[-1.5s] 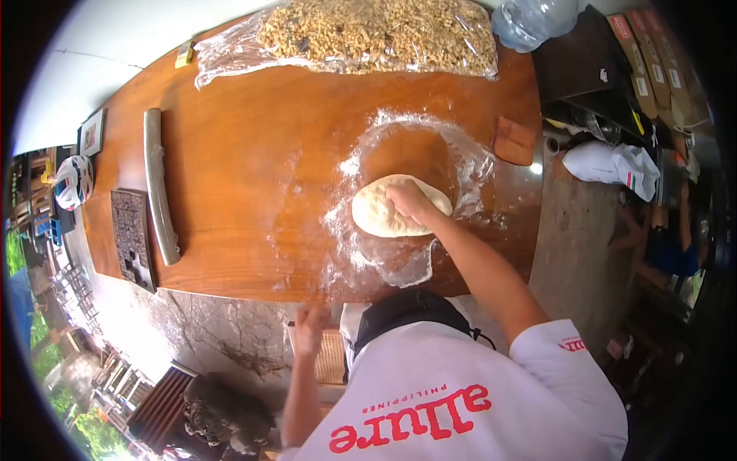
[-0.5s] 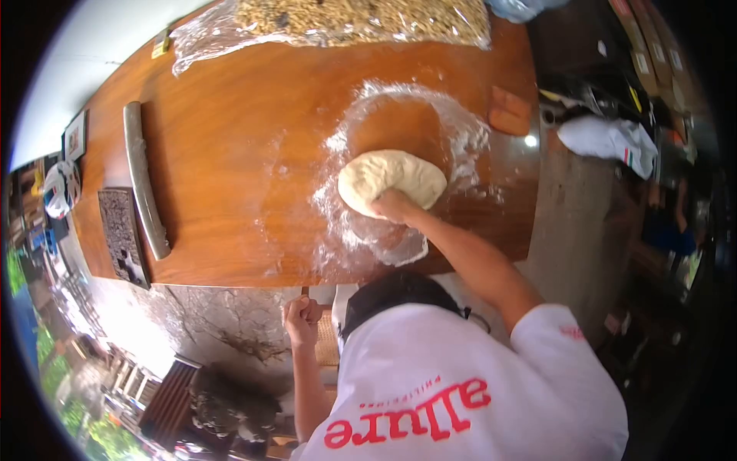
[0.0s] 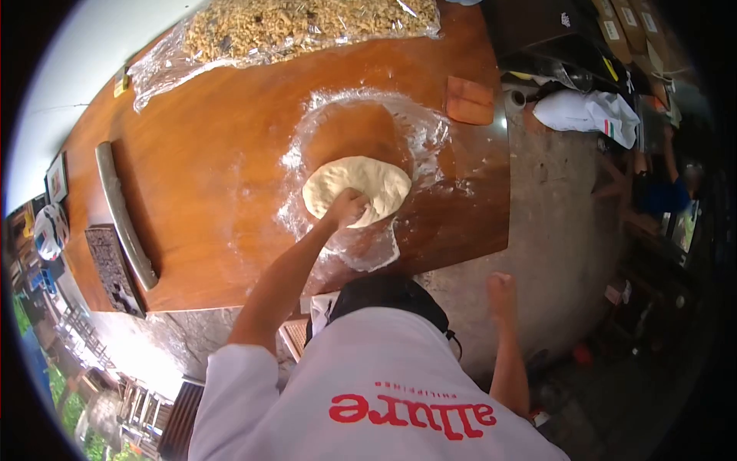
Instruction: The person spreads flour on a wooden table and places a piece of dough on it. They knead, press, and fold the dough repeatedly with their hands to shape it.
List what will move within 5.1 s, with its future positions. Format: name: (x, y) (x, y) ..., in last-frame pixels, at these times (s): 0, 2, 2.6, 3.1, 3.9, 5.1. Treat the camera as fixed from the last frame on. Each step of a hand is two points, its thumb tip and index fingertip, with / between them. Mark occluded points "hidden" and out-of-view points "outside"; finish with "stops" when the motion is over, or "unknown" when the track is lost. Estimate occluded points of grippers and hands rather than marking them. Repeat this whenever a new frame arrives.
pale bread dough: (357, 191) (358, 191) (353, 200) (359, 198) (361, 205) (336, 233)
left hand: (368, 201)/(364, 212) (351, 180)/(351, 189) (231, 326)/(239, 338) (322, 184)/(320, 200) (356, 168)/(358, 181) (233, 139)/(240, 175)
right hand: (489, 275)/(495, 284) (482, 280)/(496, 290) (340, 186)/(349, 193) (437, 231)/(448, 255) (610, 207)/(588, 237) (333, 169)/(342, 188)

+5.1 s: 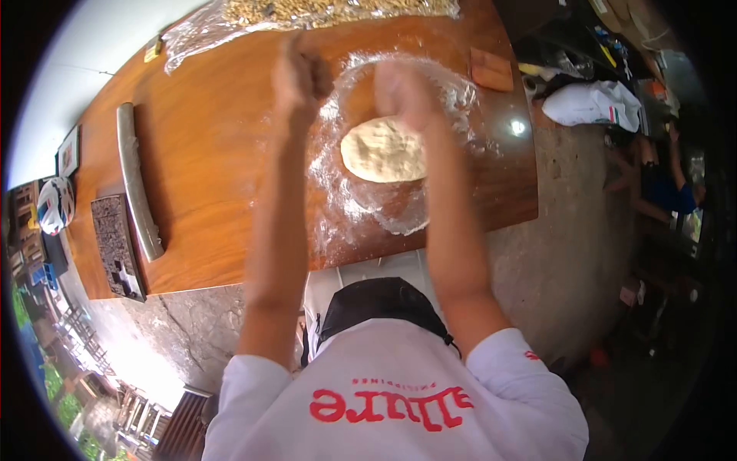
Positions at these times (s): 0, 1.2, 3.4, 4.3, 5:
pale bread dough: (388, 150) (401, 153) stops
left hand: (300, 35)/(301, 65) outside unknown
right hand: (389, 82)/(398, 98) (401, 119)/(413, 129) unknown

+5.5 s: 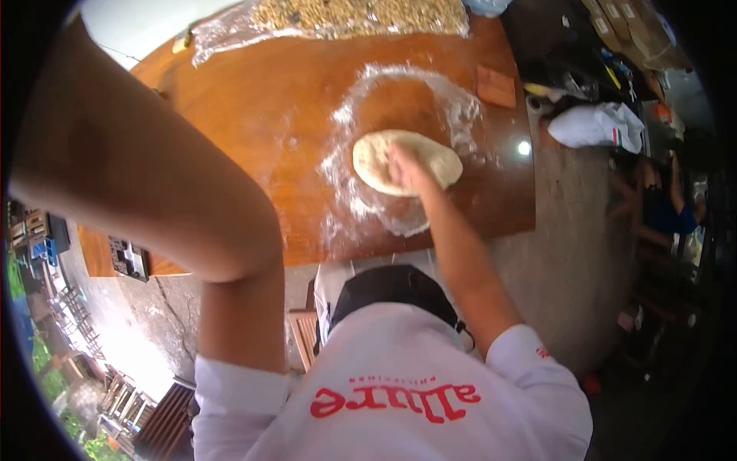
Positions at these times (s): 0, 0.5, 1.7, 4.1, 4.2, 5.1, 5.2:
pale bread dough: (405, 163) (474, 161) (419, 166) (420, 168) (420, 168) (406, 166) (405, 165)

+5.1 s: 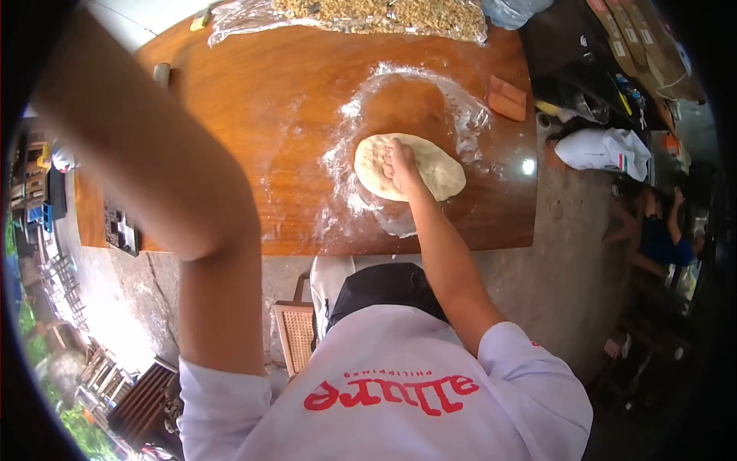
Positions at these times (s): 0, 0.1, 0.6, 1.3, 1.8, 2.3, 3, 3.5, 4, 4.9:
pale bread dough: (409, 167) (408, 166) (376, 159) (411, 168) (415, 171) (424, 173) (414, 172) stops

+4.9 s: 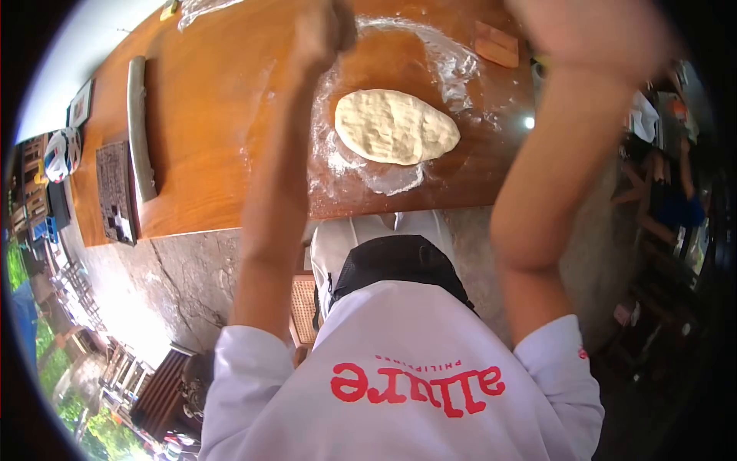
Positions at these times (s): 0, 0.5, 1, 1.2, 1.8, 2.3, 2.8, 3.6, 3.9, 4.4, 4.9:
pale bread dough: (395, 127) (395, 127) (395, 127) (392, 127) (399, 122) (399, 122) (396, 127) (362, 87) (345, 107) (429, 119) (422, 104)
left hand: (335, 6)/(339, 38) outside/(226, 11) unknown

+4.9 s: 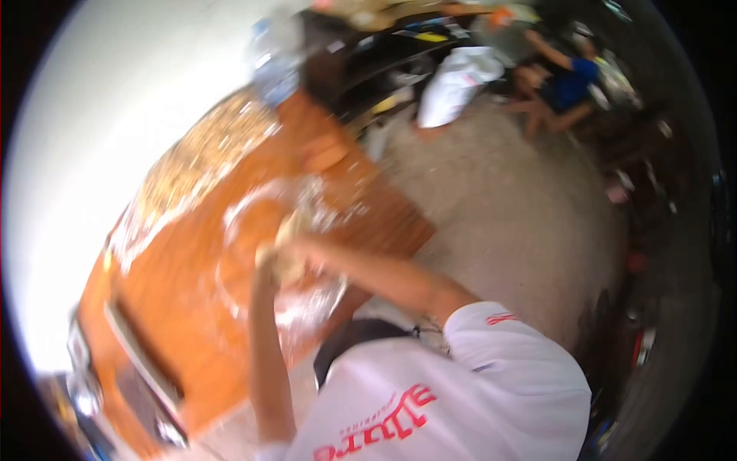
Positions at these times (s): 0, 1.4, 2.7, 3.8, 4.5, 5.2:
pale bread dough: (288, 254) (267, 280) (263, 245) (265, 239) (261, 234) (259, 233)
left hand: (273, 250)/(279, 247) (289, 322)/(287, 322) (277, 273)/(276, 274) (280, 276)/(275, 283) (276, 272)/(278, 269) (263, 252)/(266, 253)
right hand: (281, 245)/(279, 242) (292, 308)/(301, 303) (285, 269)/(287, 263) (285, 274)/(291, 271) (286, 267)/(290, 267) (272, 242)/(276, 239)

